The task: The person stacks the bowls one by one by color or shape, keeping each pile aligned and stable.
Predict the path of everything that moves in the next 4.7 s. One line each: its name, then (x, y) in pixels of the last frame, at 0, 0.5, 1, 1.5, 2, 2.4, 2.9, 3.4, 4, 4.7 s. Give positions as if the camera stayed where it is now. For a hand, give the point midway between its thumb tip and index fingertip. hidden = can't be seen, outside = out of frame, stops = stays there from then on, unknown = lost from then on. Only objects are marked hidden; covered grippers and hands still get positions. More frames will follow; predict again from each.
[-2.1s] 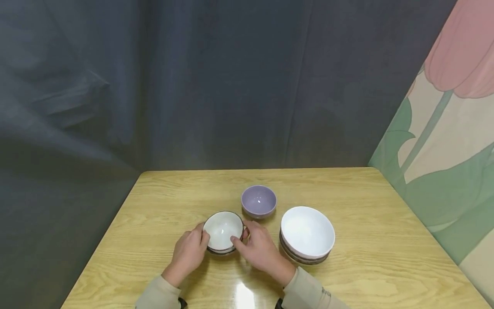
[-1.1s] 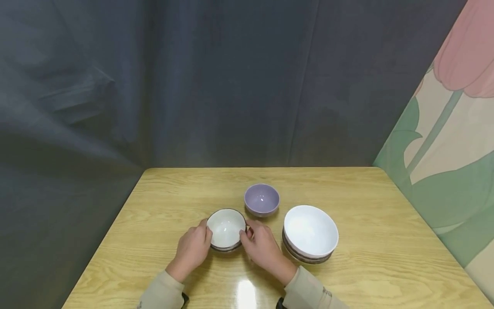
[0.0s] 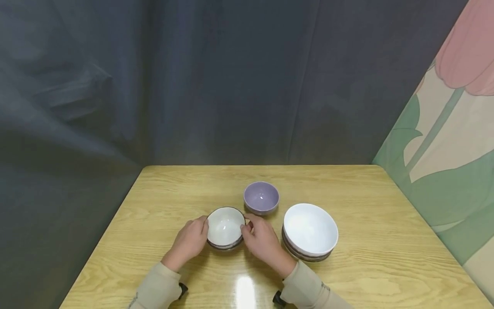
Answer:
white bowl with dark rim: (225, 227) (225, 230) (224, 229) (225, 229) (224, 229) (222, 229) (220, 228) stops
right hand: (248, 220) (248, 219) (248, 220) (249, 227) (249, 221) (249, 218) (249, 219) (255, 202) (261, 208) (269, 204)

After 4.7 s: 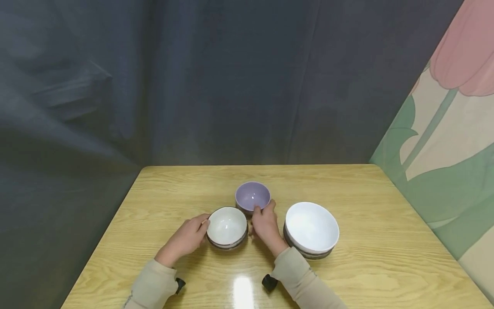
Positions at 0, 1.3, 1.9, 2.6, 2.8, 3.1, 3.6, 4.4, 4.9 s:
white bowl with dark rim: (227, 227) (229, 243) stops
purple bowl: (253, 197) (244, 190) (238, 196) (230, 212) (228, 214) (227, 216) (225, 219) stops
left hand: (217, 219) (215, 212) (212, 201) (217, 206) (216, 208) (215, 210) (214, 213) stops
right hand: (270, 203) (265, 194) (261, 193) (253, 202) (251, 204) (250, 206) (247, 209) stops

